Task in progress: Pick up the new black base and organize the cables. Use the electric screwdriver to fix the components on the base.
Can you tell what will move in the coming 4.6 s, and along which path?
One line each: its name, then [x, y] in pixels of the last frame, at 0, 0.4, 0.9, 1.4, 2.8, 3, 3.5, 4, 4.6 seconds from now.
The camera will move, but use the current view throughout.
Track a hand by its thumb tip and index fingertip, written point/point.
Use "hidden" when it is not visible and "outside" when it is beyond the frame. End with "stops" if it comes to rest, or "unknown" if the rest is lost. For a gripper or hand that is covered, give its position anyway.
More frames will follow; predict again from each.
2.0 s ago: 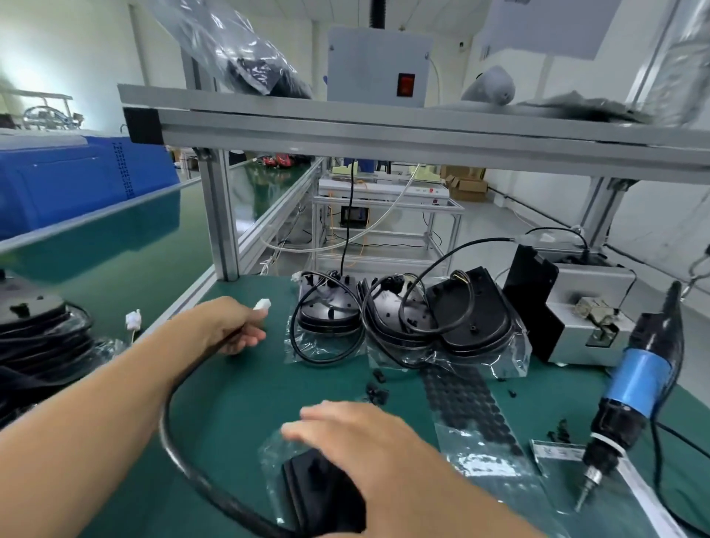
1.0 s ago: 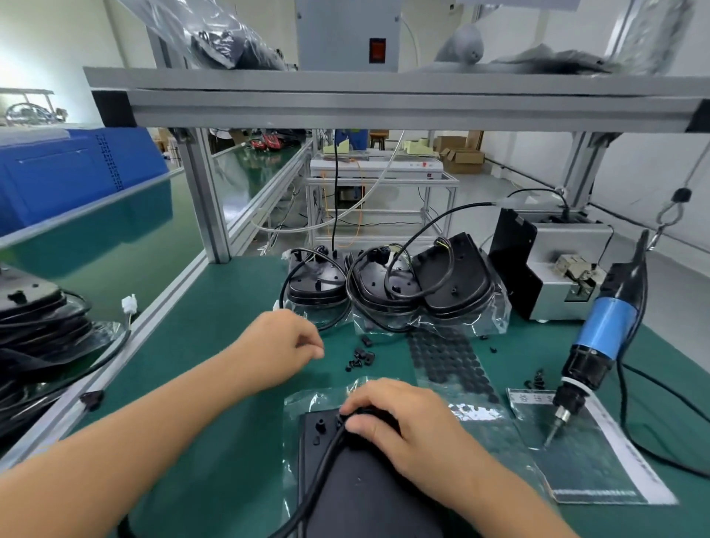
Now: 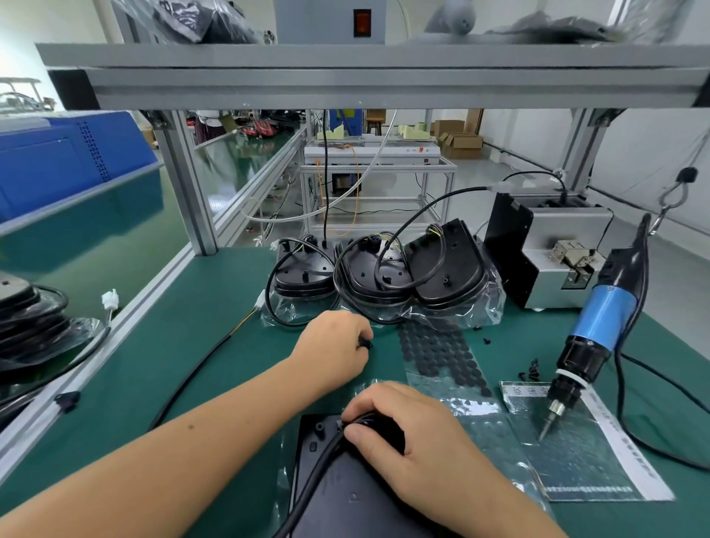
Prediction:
black base with cable: [355, 494] [359, 516] [360, 529] [362, 530] [356, 533] [354, 535] [361, 535] stops
blue and black electric screwdriver: [602, 318] [602, 318] [602, 318] [602, 318] [602, 318] [602, 318] [602, 318] [600, 314] [585, 232]
small black cable clamp: hidden [354, 374] [329, 411] [333, 411] [344, 424] [344, 426] [341, 432] stops
left hand: [361, 338]/[373, 329] [360, 366]/[350, 369] [332, 403]/[319, 412] [335, 402]/[321, 411] [336, 417]/[341, 419] [339, 421]/[344, 421] [361, 367]/[346, 355] [363, 356]/[362, 363] [398, 346]/[414, 343]
right hand: [346, 426]/[342, 421] [349, 430]/[344, 420] [349, 424]/[351, 418] [346, 421]/[350, 421] [353, 418]/[353, 420] [352, 418]/[352, 421] [484, 338]/[472, 348] [602, 328]/[604, 344] [561, 206]/[531, 218]

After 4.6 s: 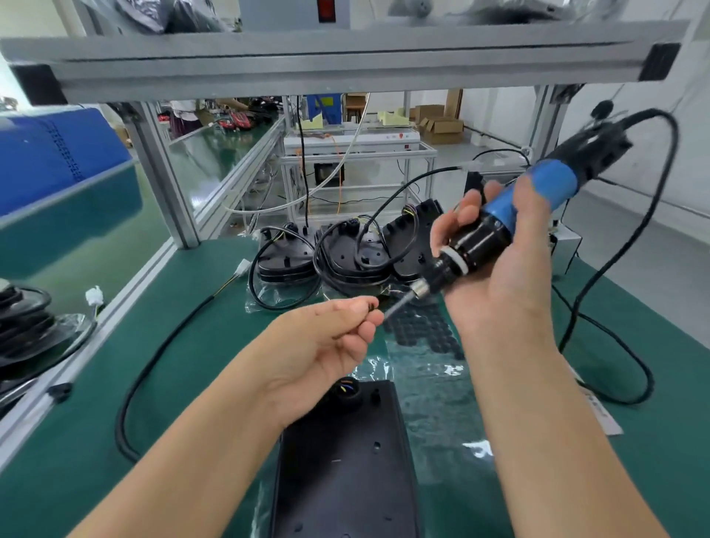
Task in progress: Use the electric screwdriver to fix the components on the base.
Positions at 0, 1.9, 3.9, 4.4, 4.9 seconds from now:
blue and black electric screwdriver: [530, 197] [480, 176] [403, 216] [441, 213] [478, 209]
small black screw: [373, 308] [330, 348] [315, 382] [329, 375] [333, 368]
left hand: [368, 311]/[383, 307] [308, 332]/[322, 343] [329, 393]/[335, 378] [337, 382]/[336, 380] [325, 385]/[341, 386]
right hand: [507, 175]/[483, 188] [432, 169]/[429, 164] [362, 235]/[360, 233] unknown

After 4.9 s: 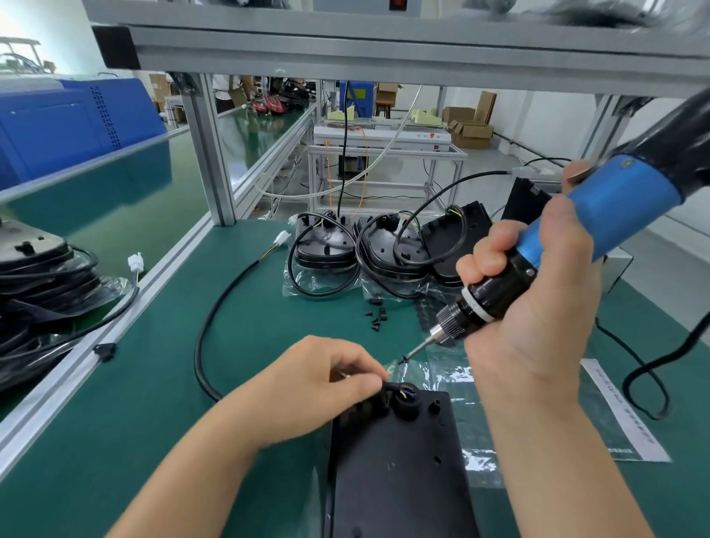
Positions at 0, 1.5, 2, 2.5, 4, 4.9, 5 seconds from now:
black base with cable: [399, 483] [405, 486] [404, 483] [385, 497] [406, 483] stops
blue and black electric screwdriver: [601, 213] [439, 231] [404, 236] [416, 245] [607, 282] [620, 290] [620, 290]
small black screw: [404, 359] [383, 393] [382, 397] [384, 406] hidden hidden hidden
left hand: [375, 375]/[391, 379] [381, 388]/[390, 396] [383, 385]/[385, 403] [386, 391]/[388, 406] [449, 341]/[439, 340] [458, 342]/[472, 339] [457, 342]/[472, 341]
right hand: [545, 201]/[522, 233] [381, 261]/[373, 261] [356, 270]/[346, 217] [381, 277]/[349, 229] [574, 293]/[607, 300] [461, 331]/[469, 331] [460, 332]/[470, 331]

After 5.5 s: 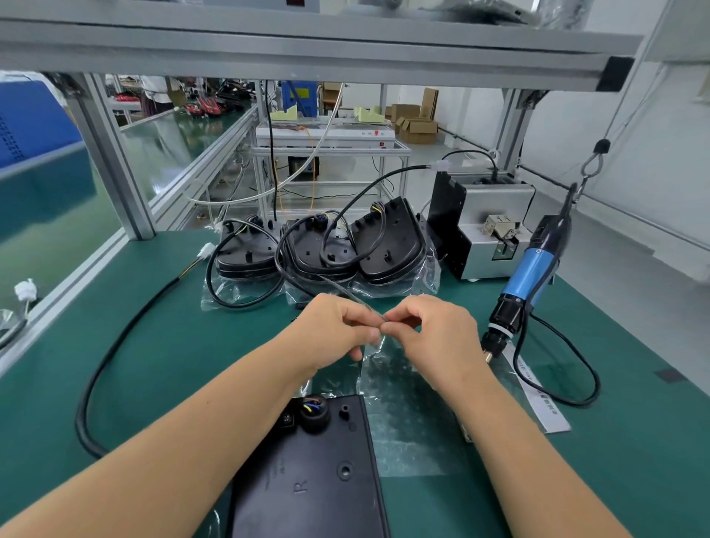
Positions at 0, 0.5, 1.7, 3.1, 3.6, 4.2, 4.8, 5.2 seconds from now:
black base with cable: [307, 491] [307, 491] [307, 491] [307, 491] [307, 491] [307, 491] [307, 491] [295, 509]
small black cable clamp: [287, 420] [287, 420] [287, 420] [287, 420] [287, 420] [287, 420] [287, 420] [277, 431]
clear sheet of black round stickers: [399, 372] [400, 376] [397, 346] stops
left hand: [377, 333]/[387, 331] [379, 302]/[384, 330] [324, 328]/[296, 359] [323, 352]/[304, 387] [324, 351]/[303, 386] [324, 352]/[305, 380] [108, 354]/[92, 358] [162, 269]/[166, 254]
right hand: [379, 323]/[381, 322] [378, 326]/[383, 327] [339, 456]/[342, 476] [336, 474]/[340, 473] [333, 468]/[344, 471] [337, 456]/[362, 430] [352, 410]/[369, 435] [190, 383]/[202, 356]

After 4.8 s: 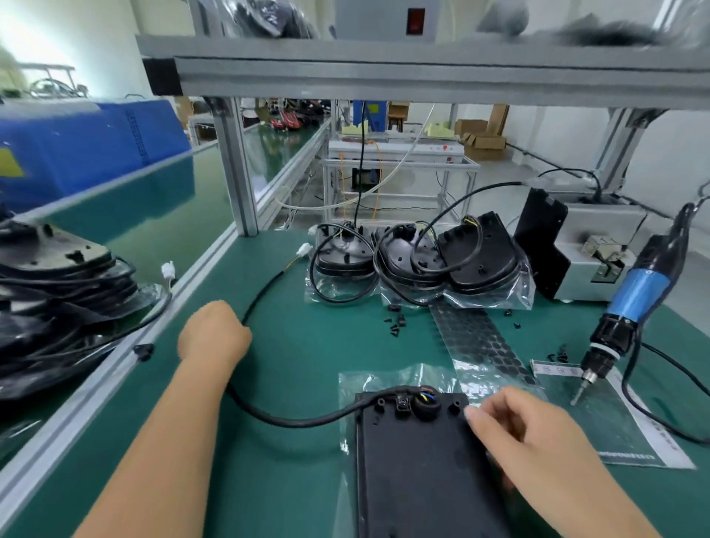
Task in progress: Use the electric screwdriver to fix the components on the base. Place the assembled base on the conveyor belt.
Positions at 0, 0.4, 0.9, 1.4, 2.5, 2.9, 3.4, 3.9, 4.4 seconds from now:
black base with cable: [427, 483] [419, 485] [419, 468] [421, 473] [324, 364] [205, 230] [179, 237] [159, 242] [159, 241]
left hand: [235, 329]/[225, 331] [318, 259]/[321, 247] [348, 318]/[384, 251] [436, 345]/[416, 335] [308, 350]/[286, 312] [188, 218]/[164, 210] unknown
right hand: [464, 405]/[481, 431] [372, 349]/[367, 331] [473, 437]/[466, 457] [458, 479]/[495, 448] [358, 346]/[353, 326] [351, 309]/[335, 302] [345, 318]/[329, 316] [348, 312]/[338, 308] [377, 302]/[367, 294]

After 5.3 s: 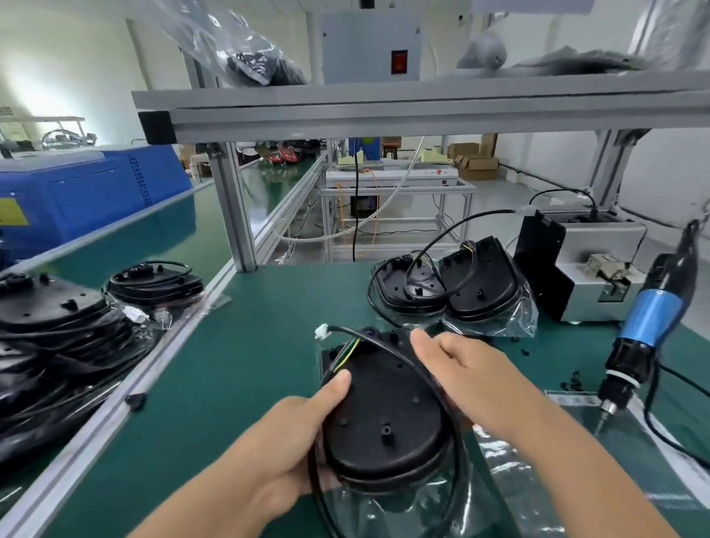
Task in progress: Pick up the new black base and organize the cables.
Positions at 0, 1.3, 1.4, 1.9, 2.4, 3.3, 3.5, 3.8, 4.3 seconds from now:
black base with cable: [383, 410] outside [443, 534] [486, 463] [471, 420] [457, 479] [458, 478] [462, 476] [462, 484]
left hand: [358, 379]/[375, 415] [337, 234]/[366, 275] [338, 262]/[359, 284] [317, 236]/[336, 239] [290, 279]/[301, 286] [396, 345]/[407, 340] [402, 339]/[409, 328] [408, 351]/[412, 348] [393, 360]/[382, 348]
right hand: [416, 327]/[423, 369] [352, 346]/[357, 387] [345, 347]/[335, 383] [337, 323]/[322, 385] [376, 484]/[367, 421] [438, 405]/[433, 397] stops

